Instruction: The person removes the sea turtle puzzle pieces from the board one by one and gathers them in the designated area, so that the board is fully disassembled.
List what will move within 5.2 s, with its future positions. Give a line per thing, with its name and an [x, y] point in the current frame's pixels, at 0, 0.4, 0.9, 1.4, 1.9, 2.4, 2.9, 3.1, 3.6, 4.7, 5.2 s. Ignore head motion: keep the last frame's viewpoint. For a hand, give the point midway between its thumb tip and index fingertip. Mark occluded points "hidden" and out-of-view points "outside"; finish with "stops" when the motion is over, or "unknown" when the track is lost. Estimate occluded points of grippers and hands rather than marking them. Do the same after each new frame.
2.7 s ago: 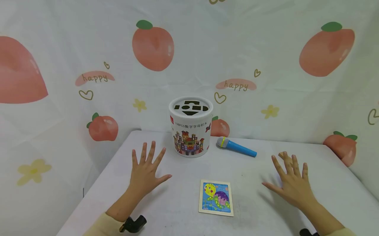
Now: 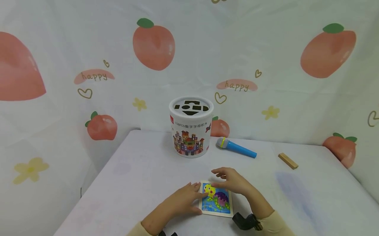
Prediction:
blue and yellow corner puzzle piece with turtle face: [207, 188] [207, 188] [207, 188] [207, 188] [207, 188] [207, 188] [207, 188] [207, 188] [207, 187] [211, 186] [228, 183]
right hand: [210, 180] [204, 184] [205, 190] [205, 188] [205, 189] [204, 189] [204, 189] [204, 188] [204, 186] [207, 183] [226, 182]

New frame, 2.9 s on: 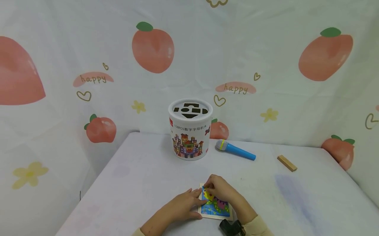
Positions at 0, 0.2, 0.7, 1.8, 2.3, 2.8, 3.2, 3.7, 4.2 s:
blue and yellow corner puzzle piece with turtle face: [207, 191] [207, 191] [207, 190] [210, 189] [227, 186] [243, 185] [243, 189] stops
right hand: [204, 192] [203, 191] [203, 189] [207, 186] [225, 185] [241, 184] [241, 186] [240, 189] [241, 190]

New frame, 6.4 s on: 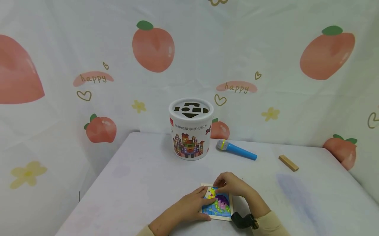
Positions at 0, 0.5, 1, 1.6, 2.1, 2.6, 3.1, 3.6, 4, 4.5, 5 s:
blue and yellow edge puzzle piece: [215, 191] [215, 191] [215, 191] [215, 190] [216, 190] [232, 190] [243, 192] [251, 192] stops
right hand: [213, 191] [212, 191] [212, 192] [213, 191] [213, 189] [229, 190] [241, 191] [250, 191] [254, 191] stops

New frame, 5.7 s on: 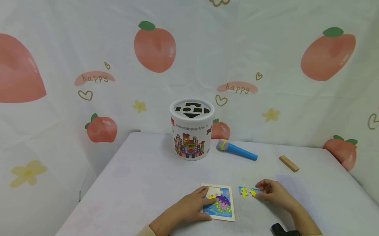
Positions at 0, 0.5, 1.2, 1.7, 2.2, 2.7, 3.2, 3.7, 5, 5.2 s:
right hand: [254, 193] [255, 194] [255, 194] [255, 195] [254, 191] [236, 187] [224, 187] [220, 192] stops

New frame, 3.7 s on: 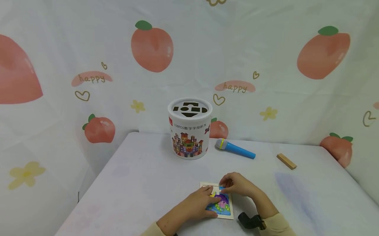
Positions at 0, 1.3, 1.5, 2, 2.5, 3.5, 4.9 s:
blue corner puzzle piece: [223, 191] [224, 192] [224, 192] [224, 192] [224, 192] [223, 191] [249, 188]
right hand: [219, 190] [220, 191] [220, 190] [220, 189] [220, 189] [219, 191] [246, 188]

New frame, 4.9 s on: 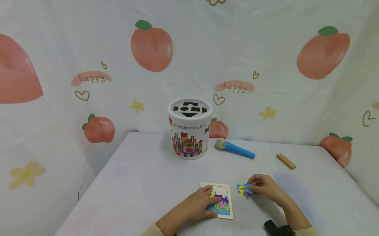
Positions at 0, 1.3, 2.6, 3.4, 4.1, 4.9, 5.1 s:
blue corner puzzle piece: [249, 188] [265, 190] stops
right hand: [246, 188] [264, 189] [264, 191] [264, 191] [252, 184] [220, 183] [214, 187]

